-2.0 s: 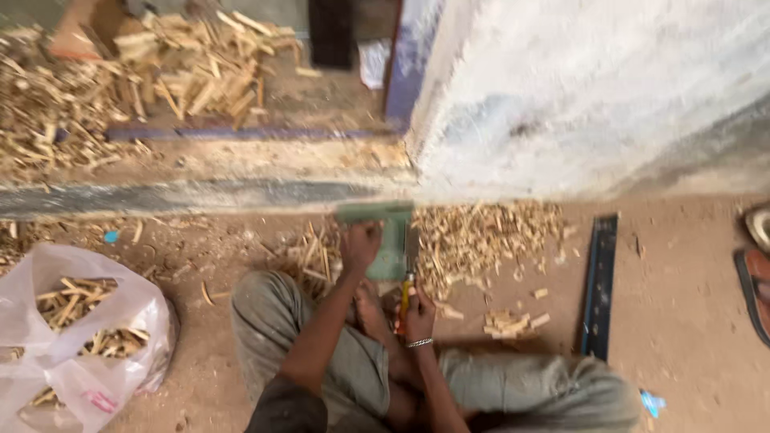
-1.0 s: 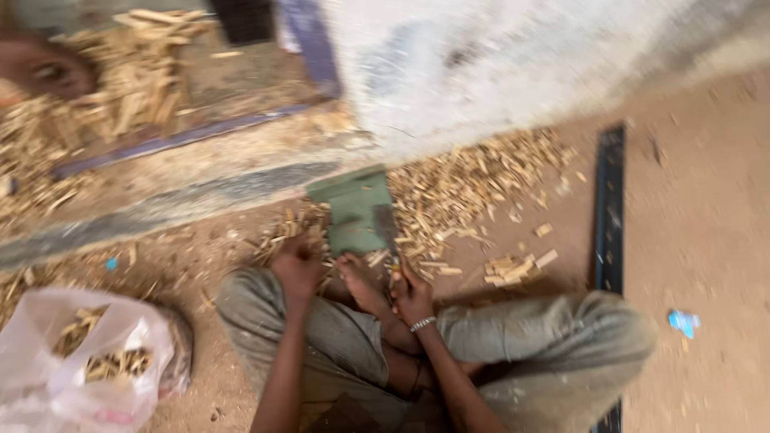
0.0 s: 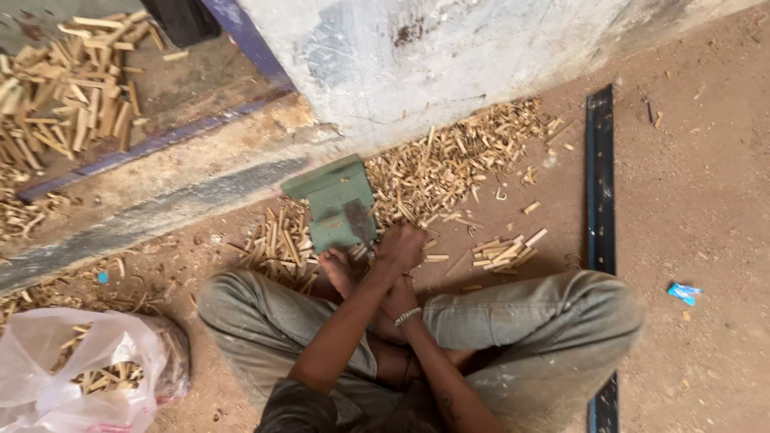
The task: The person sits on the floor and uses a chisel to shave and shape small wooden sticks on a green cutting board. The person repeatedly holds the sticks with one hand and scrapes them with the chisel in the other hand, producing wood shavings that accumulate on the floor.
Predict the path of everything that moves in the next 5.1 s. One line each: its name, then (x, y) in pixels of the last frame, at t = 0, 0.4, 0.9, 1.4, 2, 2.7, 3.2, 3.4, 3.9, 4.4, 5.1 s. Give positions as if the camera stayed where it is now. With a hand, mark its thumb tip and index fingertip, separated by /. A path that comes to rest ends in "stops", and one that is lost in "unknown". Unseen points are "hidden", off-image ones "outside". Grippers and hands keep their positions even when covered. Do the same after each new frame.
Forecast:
chisel with yellow handle: (368, 244) (389, 236) (371, 249) (383, 256) (376, 211) (385, 238) (390, 246) (387, 236) (386, 233) (379, 240) (364, 245)
small wooden stick: hidden (335, 196) (338, 193) (338, 193) (341, 189) (354, 188) (358, 194) (358, 194) (352, 191) (342, 229) (307, 235)
left hand: (418, 248)/(421, 245) (338, 192)/(337, 189) (367, 234)/(364, 223) (379, 235)/(376, 225) (341, 185)/(340, 174) (347, 192)/(350, 192) (386, 238)/(384, 229) (379, 225)/(380, 224) (354, 190)/(350, 188) (342, 238)/(340, 224) (306, 247)/(298, 238)
right hand: (369, 280)/(377, 266) (388, 265)/(397, 240) (383, 274)/(384, 248) (399, 273)/(397, 261) (378, 219)/(374, 212) (393, 259)/(394, 235) (403, 272)/(398, 247) (398, 261)/(398, 239) (395, 257)/(397, 236) (385, 261)/(386, 236) (367, 269)/(373, 241)

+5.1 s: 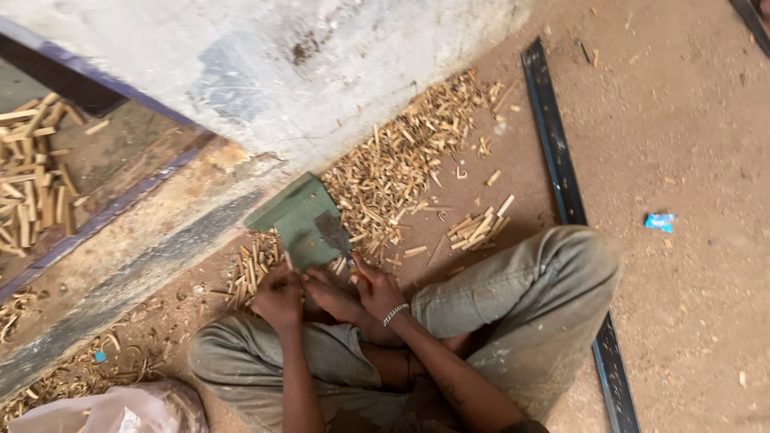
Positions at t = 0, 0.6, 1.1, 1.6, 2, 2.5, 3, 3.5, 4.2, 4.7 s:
chisel with yellow handle: (345, 255) (342, 256) (339, 255) (339, 256) (345, 254) (362, 243) (363, 253) (373, 247) (352, 224) (380, 225)
small wooden stick: hidden hidden (457, 234) (446, 238) (379, 229) (295, 218) (280, 220) (280, 220) (280, 220) (292, 212)
left hand: (291, 272)/(282, 265) (467, 244)/(470, 227) (455, 247)/(453, 234) (441, 246)/(440, 234) (335, 247)/(333, 249) (302, 206)/(302, 211) (355, 237)/(353, 230) (370, 238)/(367, 230) (346, 205)/(342, 203) (321, 197)/(320, 196)
right hand: (355, 277)/(353, 249) (351, 278)/(348, 250) (346, 277)/(344, 248) (345, 275)/(343, 246) (357, 280)/(352, 251) (377, 268)/(375, 243) (380, 274)/(377, 249) (387, 272)/(385, 248) (362, 237)/(355, 218) (395, 249)/(391, 227)

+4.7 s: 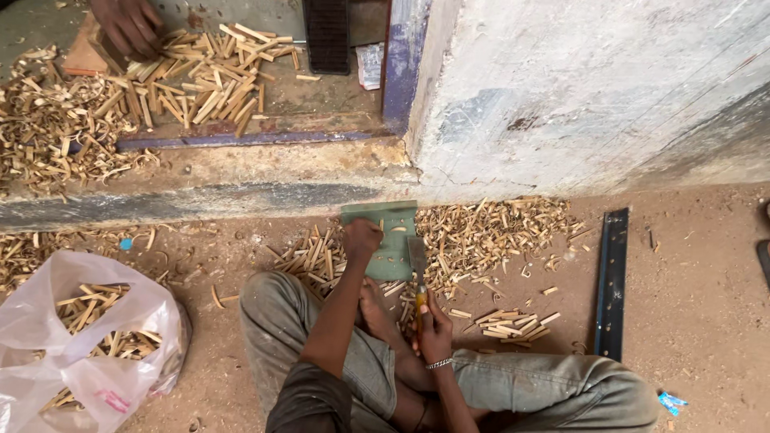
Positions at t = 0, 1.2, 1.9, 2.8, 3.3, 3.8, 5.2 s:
chisel with yellow handle: (420, 280) (399, 298) (393, 263) (396, 282) (379, 284) (380, 287) (398, 290)
small wooden stick: (381, 226) (380, 223) (380, 223) (365, 250) hidden hidden hidden
small wooden stick: hidden hidden hidden hidden hidden (398, 260) (385, 238)
left hand: (382, 229)/(381, 228) (405, 289)/(400, 270) (406, 256)/(403, 235) (362, 264)/(364, 250) (458, 311)/(462, 310) (403, 268)/(406, 261) (394, 275)/(393, 260)
right hand: (423, 307)/(426, 287) (406, 322)/(410, 303) (397, 276)/(398, 259) (400, 307)/(402, 287) (386, 311)/(394, 288) (381, 313)/(386, 292) (407, 316)/(410, 297)

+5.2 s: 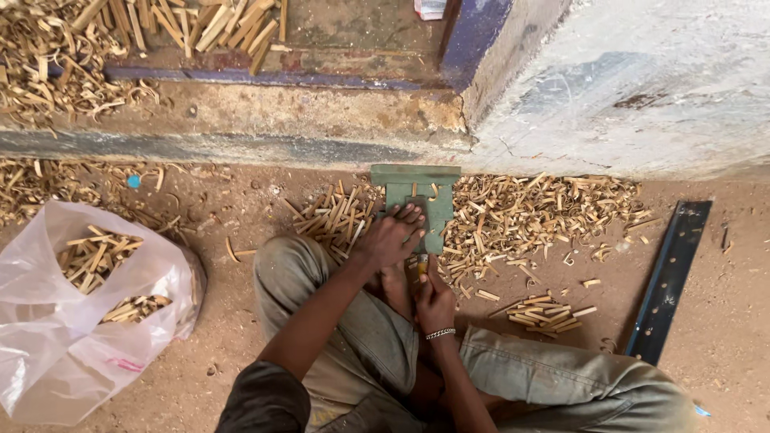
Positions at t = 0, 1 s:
left hand: (419, 232)/(420, 214) (426, 250)/(423, 233)

